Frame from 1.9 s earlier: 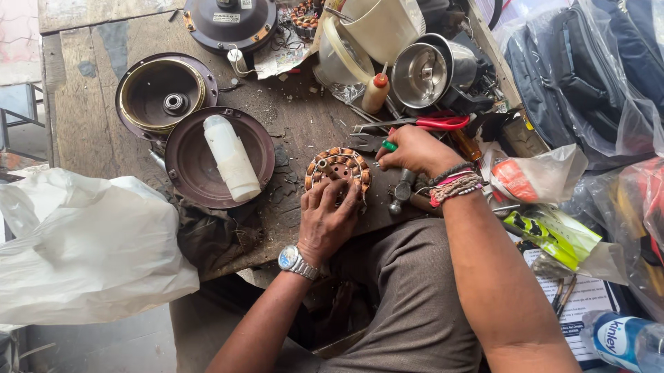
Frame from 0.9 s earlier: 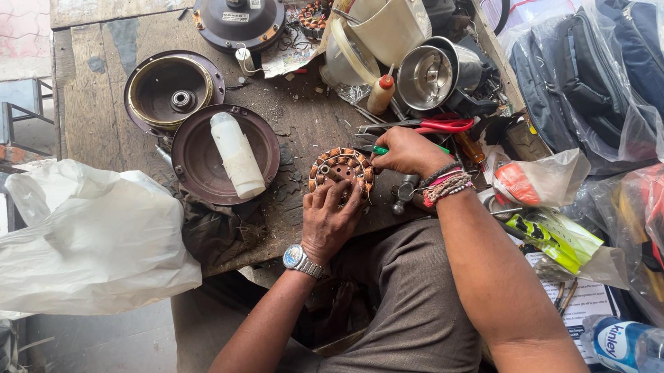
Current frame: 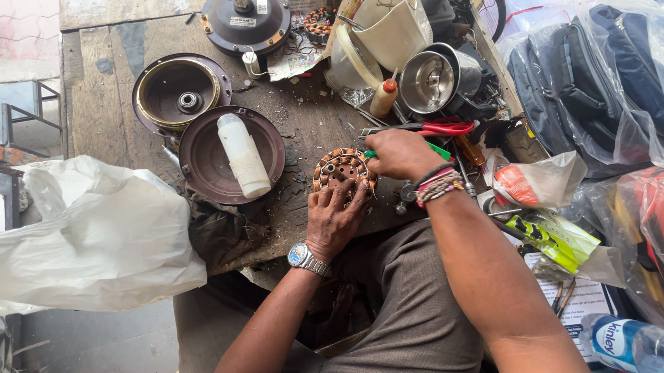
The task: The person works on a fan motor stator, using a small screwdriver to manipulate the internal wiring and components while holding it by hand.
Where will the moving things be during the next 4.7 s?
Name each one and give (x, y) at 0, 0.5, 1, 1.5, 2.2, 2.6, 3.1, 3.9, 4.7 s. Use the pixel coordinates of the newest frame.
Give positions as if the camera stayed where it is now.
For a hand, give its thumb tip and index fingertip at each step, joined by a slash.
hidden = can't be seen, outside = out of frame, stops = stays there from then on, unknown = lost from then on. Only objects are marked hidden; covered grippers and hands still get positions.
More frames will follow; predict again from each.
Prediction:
small green-handled screwdriver: (369, 154) (387, 148) (383, 146) (385, 145) (373, 143) (373, 124) (382, 117) (395, 142) (371, 144)
left hand: (363, 204)/(365, 180) (364, 205)/(366, 179) (363, 205)/(364, 179) (365, 209)/(365, 180) (357, 203)/(314, 156) (354, 190)/(311, 142) (350, 178)/(303, 141) (354, 187)/(314, 155) (354, 186)/(313, 156)
right hand: (375, 163)/(374, 150) (377, 160)/(384, 164) (372, 159)/(385, 163) (376, 157)/(383, 162) (363, 152)/(368, 156) (364, 128)/(370, 126) (363, 124)/(376, 117) (382, 145)/(384, 136) (357, 149)/(363, 140)

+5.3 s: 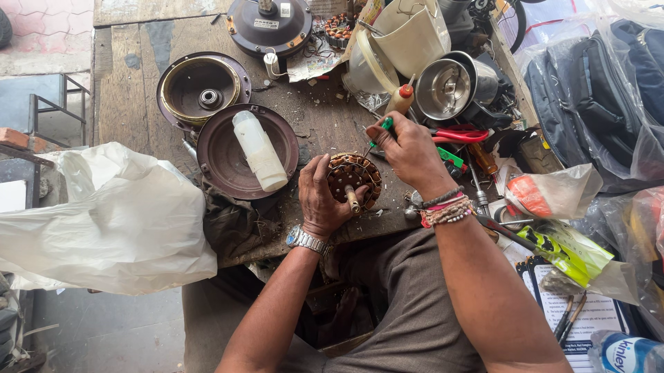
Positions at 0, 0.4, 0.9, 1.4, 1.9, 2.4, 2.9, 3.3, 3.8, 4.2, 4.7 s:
small green-handled screwdriver: (379, 135) (376, 127) (378, 120) (374, 124) (373, 130) (376, 142) (369, 139) (362, 138) (359, 141) (369, 135) (381, 139)
left hand: (363, 187)/(327, 156) (363, 187)/(327, 156) (361, 187)/(326, 155) (362, 186)/(326, 155) (359, 184)/(323, 153) (360, 183)/(321, 151) (356, 178)/(315, 149) (355, 178)/(314, 150) (356, 179)/(315, 149) (355, 180)/(318, 151) (357, 183)/(321, 152)
right hand: (366, 128)/(381, 131) (366, 109)/(372, 117) (368, 115)/(371, 116) (361, 124)/(370, 128) (356, 136)/(367, 134) (361, 150)/(374, 143) (351, 145)/(366, 141) (346, 145)/(360, 140) (346, 150)/(355, 140) (354, 143)/(365, 138) (367, 144)/(377, 139)

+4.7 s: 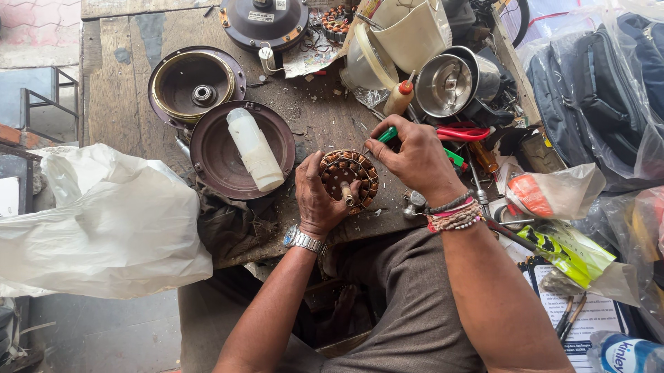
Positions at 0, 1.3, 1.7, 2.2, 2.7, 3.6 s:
round fan stator with copper coils: (348, 180) (348, 181) (348, 181) (346, 178) (342, 172) (343, 164)
small green-handled screwdriver: (382, 139) (380, 148) (397, 136) (397, 133) (400, 126) (437, 110)
left hand: (357, 183)/(320, 152) (354, 183)/(321, 153) (354, 183)/(322, 153) (358, 182)/(320, 148) (358, 200)/(320, 153) (329, 171)/(318, 156)
right hand: (367, 144)/(378, 138) (365, 155)/(371, 147) (382, 140)/(388, 133) (381, 136)/(389, 129) (383, 127)/(393, 118) (427, 110)/(455, 68)

